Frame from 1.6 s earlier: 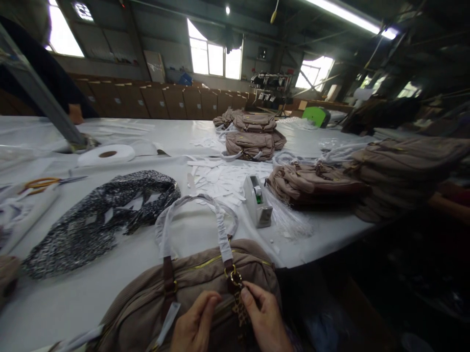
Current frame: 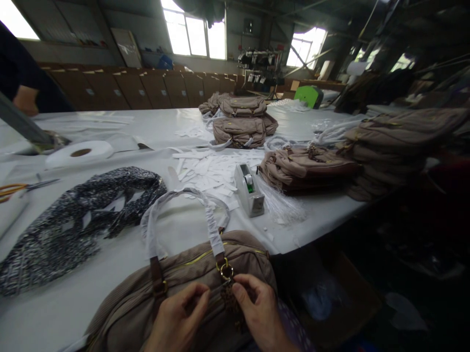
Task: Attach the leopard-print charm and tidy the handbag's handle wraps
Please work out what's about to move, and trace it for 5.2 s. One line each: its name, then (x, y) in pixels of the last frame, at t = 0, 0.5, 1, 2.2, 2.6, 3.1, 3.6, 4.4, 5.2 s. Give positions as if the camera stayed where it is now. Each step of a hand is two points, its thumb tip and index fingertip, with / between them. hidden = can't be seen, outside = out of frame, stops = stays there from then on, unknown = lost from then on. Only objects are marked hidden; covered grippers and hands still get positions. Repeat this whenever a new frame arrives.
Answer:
left hand: (211, 293)/(209, 304) (215, 286)/(217, 289) (229, 289)/(229, 299) (221, 289)/(220, 297) (223, 286)/(223, 295) (224, 284)/(225, 293) (228, 285)/(231, 293) (225, 283)/(227, 284) (222, 279)/(222, 289)
right hand: (235, 285)/(231, 282) (237, 280)/(232, 281) (239, 290)/(236, 283) (239, 288)/(235, 278) (238, 290)/(234, 279) (237, 296)/(236, 279) (235, 291)/(231, 288) (235, 283)/(230, 276) (233, 281)/(230, 281)

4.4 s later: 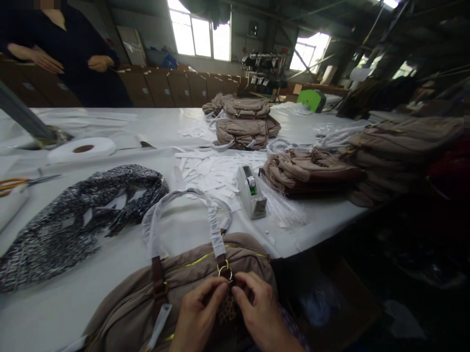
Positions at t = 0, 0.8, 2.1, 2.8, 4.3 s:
leopard-print charm: (228, 307) (227, 303) (230, 303) (233, 297) (228, 294)
left hand: (227, 286)/(229, 287) (224, 282)/(223, 291) (225, 285)/(229, 290) (226, 284)/(231, 287) (223, 266)/(221, 283)
right hand: (236, 286)/(232, 279) (235, 284)/(232, 284) (231, 292)/(227, 282) (235, 274)/(235, 281) (240, 271)/(239, 273)

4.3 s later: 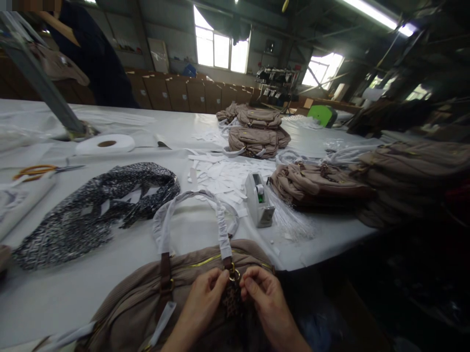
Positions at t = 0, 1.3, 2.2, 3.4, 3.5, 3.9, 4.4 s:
leopard-print charm: (233, 300) (235, 300) (237, 301) (237, 308) (235, 306) (233, 304) (227, 314)
left hand: (229, 271)/(225, 289) (229, 276)/(233, 274) (231, 270)/(226, 277) (225, 273)/(228, 270) (225, 277)/(233, 270) (222, 271)/(228, 280) (215, 272)/(216, 277)
right hand: (246, 278)/(245, 280) (241, 268)/(235, 277) (235, 264)/(235, 269) (238, 266)/(235, 274) (238, 265)/(235, 273) (236, 265)/(233, 273) (222, 288)/(216, 297)

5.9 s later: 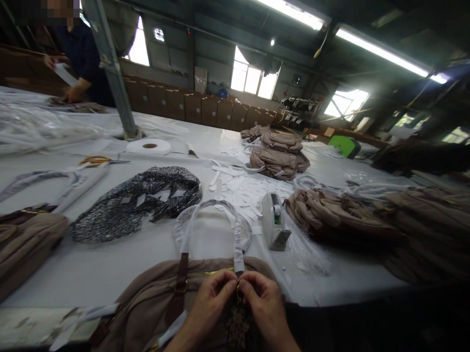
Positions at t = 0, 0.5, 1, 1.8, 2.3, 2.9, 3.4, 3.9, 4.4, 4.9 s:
leopard-print charm: (237, 326) (237, 325) (236, 314) (232, 320) (230, 320) (231, 318) (231, 321) (231, 320) (233, 319) (234, 319)
right hand: (241, 281)/(238, 284) (242, 281)/(238, 286) (240, 283)/(235, 291) (244, 283)/(237, 296) (244, 284)/(238, 289) (245, 277)/(239, 283) (243, 278)/(238, 285) (241, 281)/(235, 286) (242, 277)/(239, 286) (239, 278)/(235, 284)

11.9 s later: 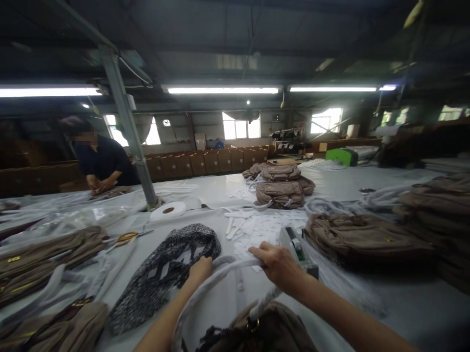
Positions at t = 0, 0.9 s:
taupe handbag with white-wrapped handles: (253, 334) outside
left hand: (214, 265)/(210, 265) (231, 282)/(235, 258)
right hand: (261, 260)/(249, 255) (264, 277)/(260, 278)

